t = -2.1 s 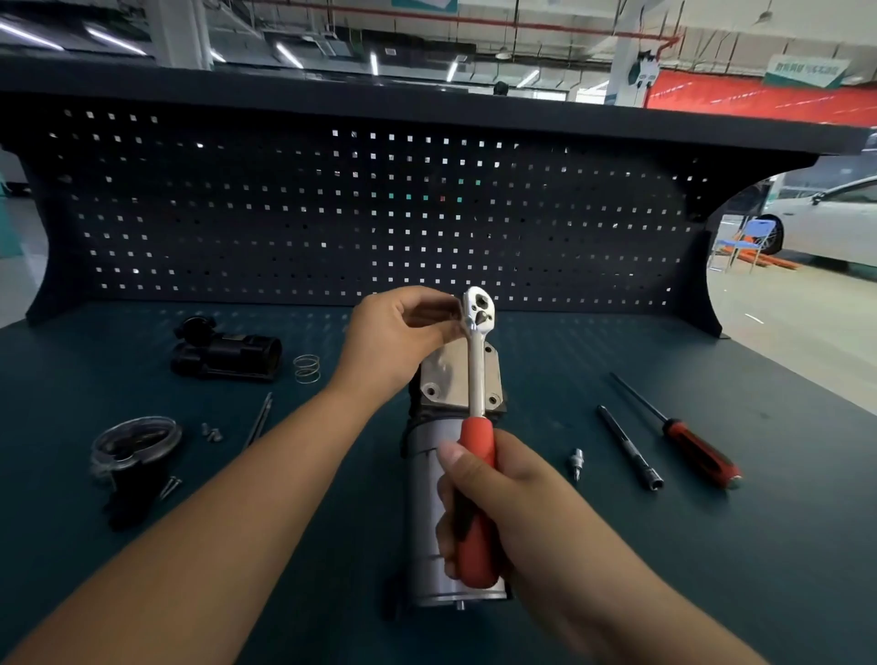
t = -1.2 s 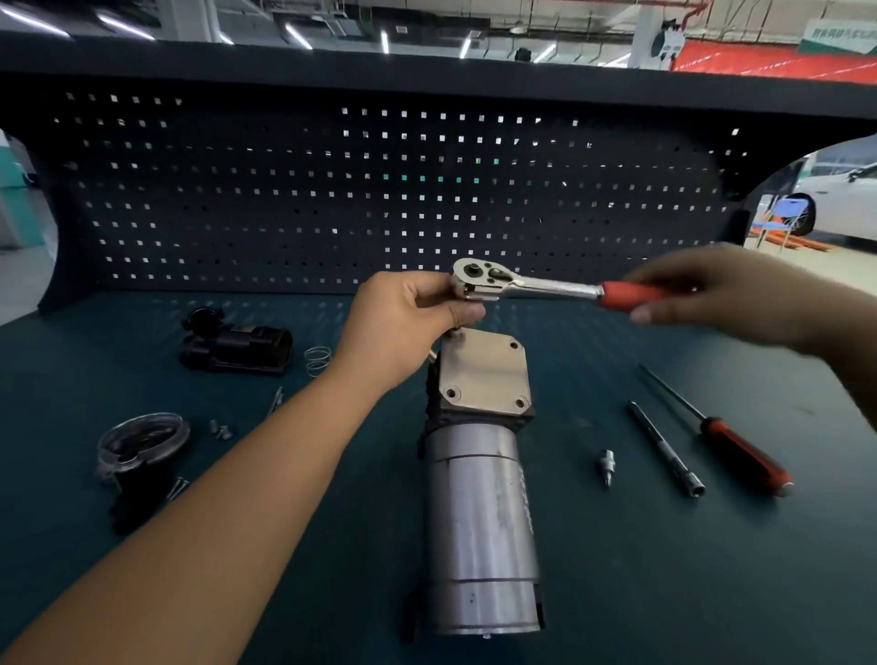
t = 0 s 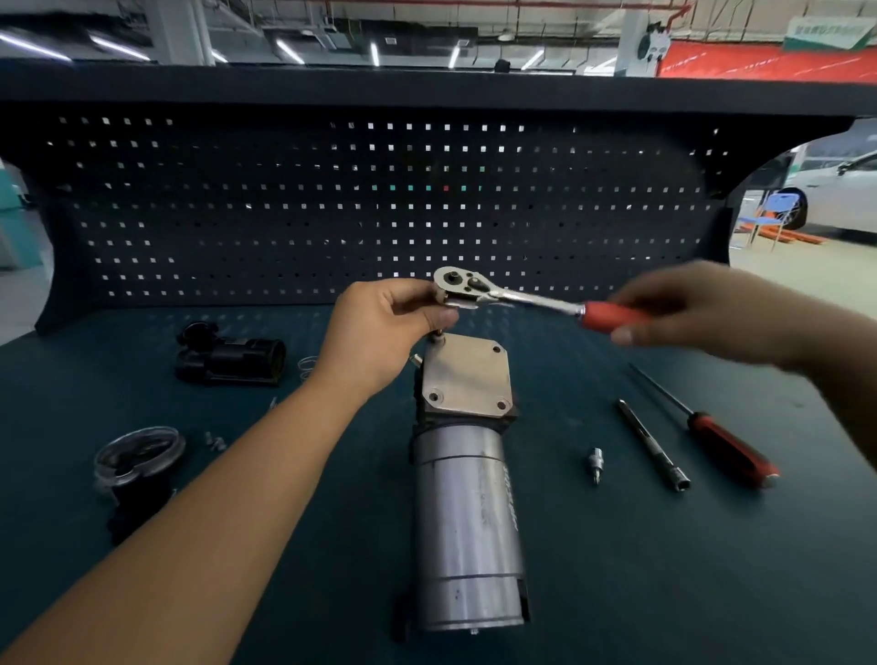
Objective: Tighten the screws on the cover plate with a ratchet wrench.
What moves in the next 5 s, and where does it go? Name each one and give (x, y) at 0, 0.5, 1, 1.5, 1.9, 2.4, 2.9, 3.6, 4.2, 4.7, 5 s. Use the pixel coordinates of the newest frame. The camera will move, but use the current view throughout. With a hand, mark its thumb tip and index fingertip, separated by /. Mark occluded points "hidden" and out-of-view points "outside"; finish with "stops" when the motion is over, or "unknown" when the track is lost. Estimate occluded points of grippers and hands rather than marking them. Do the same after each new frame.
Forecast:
ratchet wrench with red handle: (586, 314) (514, 429) (581, 309) (477, 438) (582, 319) (506, 416) (571, 342) (586, 337) (450, 436) (524, 420) (473, 434)
right hand: (599, 337)/(598, 330) (472, 517)/(516, 477) (595, 336)/(580, 321) (412, 489)/(475, 485) (584, 327)/(583, 331) (456, 434)/(509, 457) (584, 360)/(607, 386) (628, 343)/(625, 342) (402, 501)/(405, 493) (566, 486)/(503, 473) (462, 498)/(434, 481)

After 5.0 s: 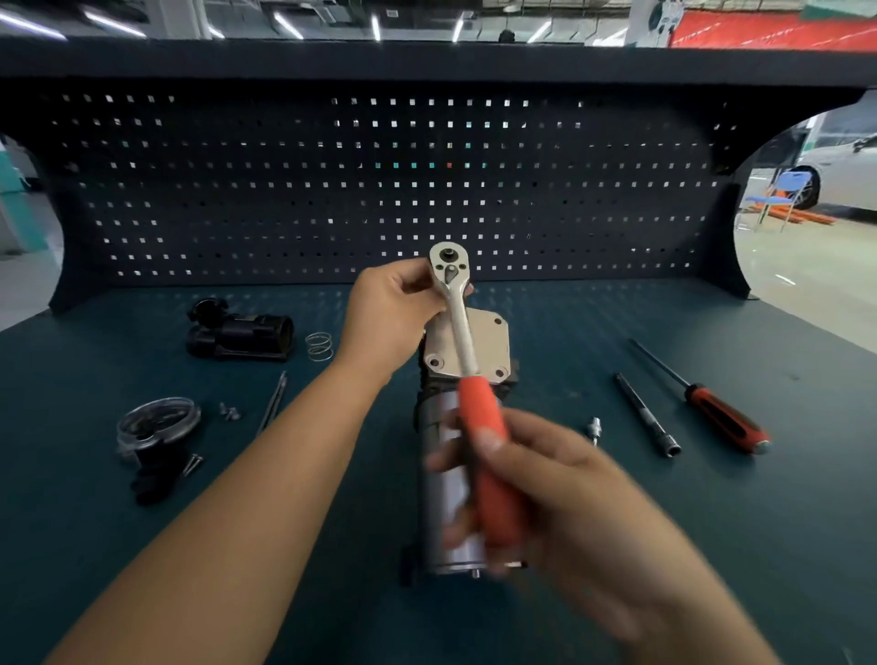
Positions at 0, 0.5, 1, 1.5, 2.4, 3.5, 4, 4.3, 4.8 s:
ratchet wrench with red handle: (476, 389) (465, 397) (563, 356) (457, 392) (535, 373) (425, 397) (514, 369) (460, 384) (475, 381)
left hand: (454, 288)/(470, 283) (463, 294)/(463, 276) (455, 282)/(465, 272) (457, 283)/(463, 276) (446, 282)/(456, 266) (473, 290)/(462, 282) (456, 283)/(464, 269) (452, 288)/(467, 270) (459, 289)/(463, 276)
right hand: (465, 444)/(440, 433) (455, 455)/(412, 434) (598, 372)/(561, 379) (451, 440)/(420, 426) (568, 401)/(523, 395) (397, 432)/(377, 437) (502, 432)/(488, 398) (428, 431)/(416, 438) (458, 429)/(433, 420)

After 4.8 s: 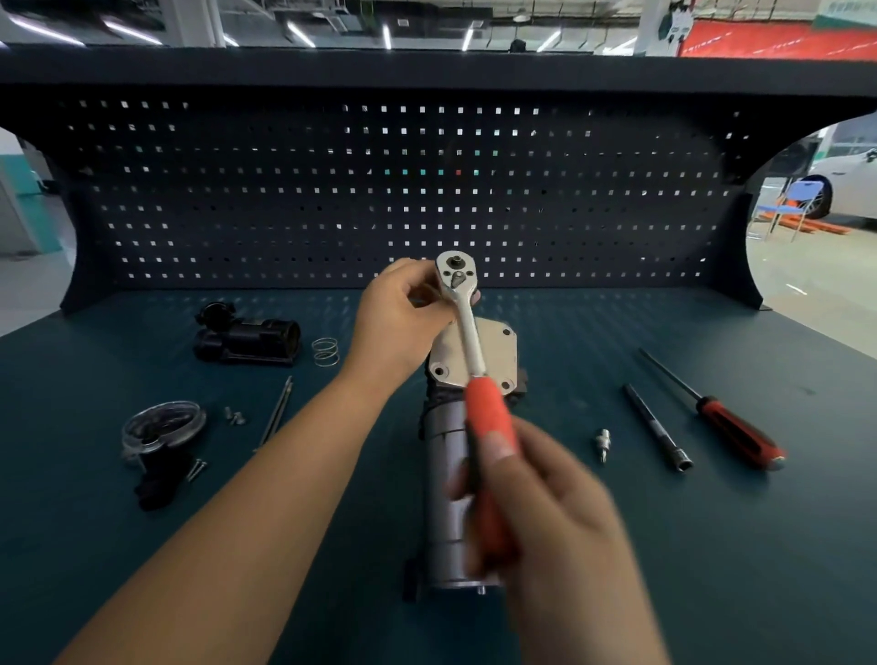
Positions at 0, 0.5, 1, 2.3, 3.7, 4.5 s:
ratchet wrench with red handle: (484, 392) (555, 360) (530, 378) (476, 394) (545, 336) (591, 330)
left hand: (467, 297)/(471, 284) (461, 286)/(478, 282) (462, 286)/(472, 277) (481, 298)/(470, 283) (453, 285)/(461, 285) (469, 299)/(476, 287)
right hand: (466, 443)/(440, 431) (605, 392)/(571, 410) (524, 430)/(510, 418) (450, 451)/(424, 439) (473, 272)/(473, 305) (530, 268)/(508, 260)

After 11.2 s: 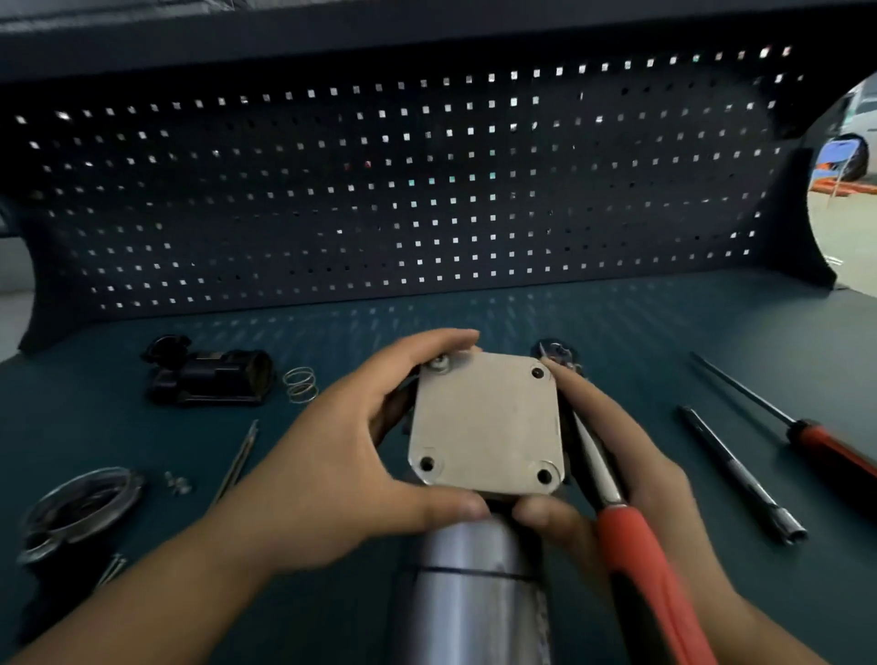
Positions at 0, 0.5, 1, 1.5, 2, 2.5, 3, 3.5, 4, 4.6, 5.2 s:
small silver screw: hidden hidden hidden hidden (311, 415) (421, 432) (424, 451) (421, 447) (419, 447) (424, 452) (421, 437)

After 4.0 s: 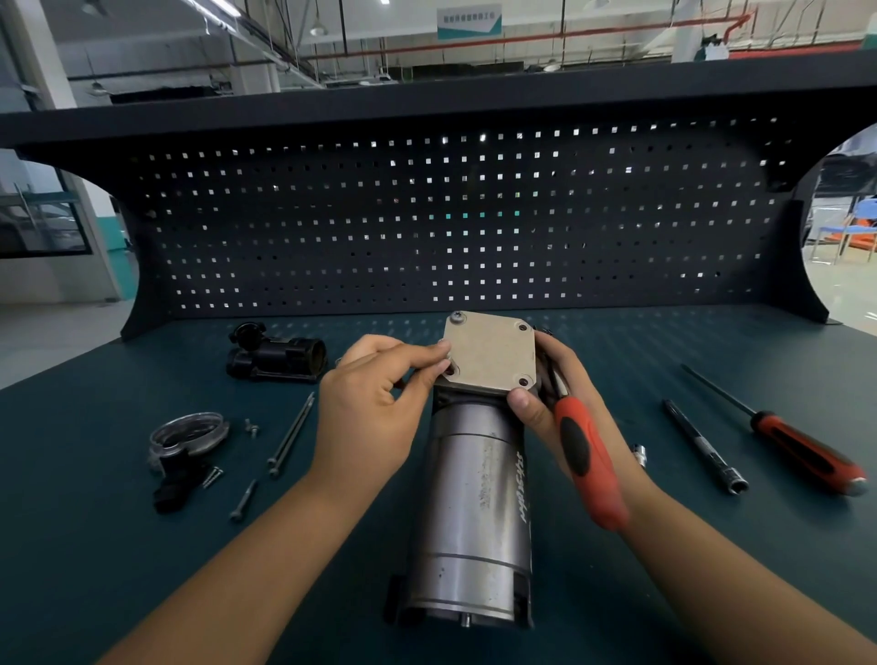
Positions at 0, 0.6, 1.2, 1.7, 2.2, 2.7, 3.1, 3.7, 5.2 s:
ratchet wrench with red handle: (569, 409) (569, 408) (570, 408) (803, 328) (605, 258) (569, 268) (567, 270) (469, 241) (585, 415)
left hand: (440, 360)/(444, 336) (453, 370)/(452, 348) (448, 367)/(453, 337) (461, 375)/(462, 338) (460, 364)/(453, 342) (464, 366)/(453, 345) (464, 365)/(455, 348) (459, 366)/(455, 345) (457, 358)/(469, 345)
right hand: (509, 400)/(515, 334) (508, 398)/(515, 333) (511, 396)/(516, 332) (731, 283)/(687, 278) (540, 247)/(520, 261) (511, 268)/(498, 286) (525, 247)/(509, 287) (452, 233)/(442, 259) (474, 359)/(490, 334)

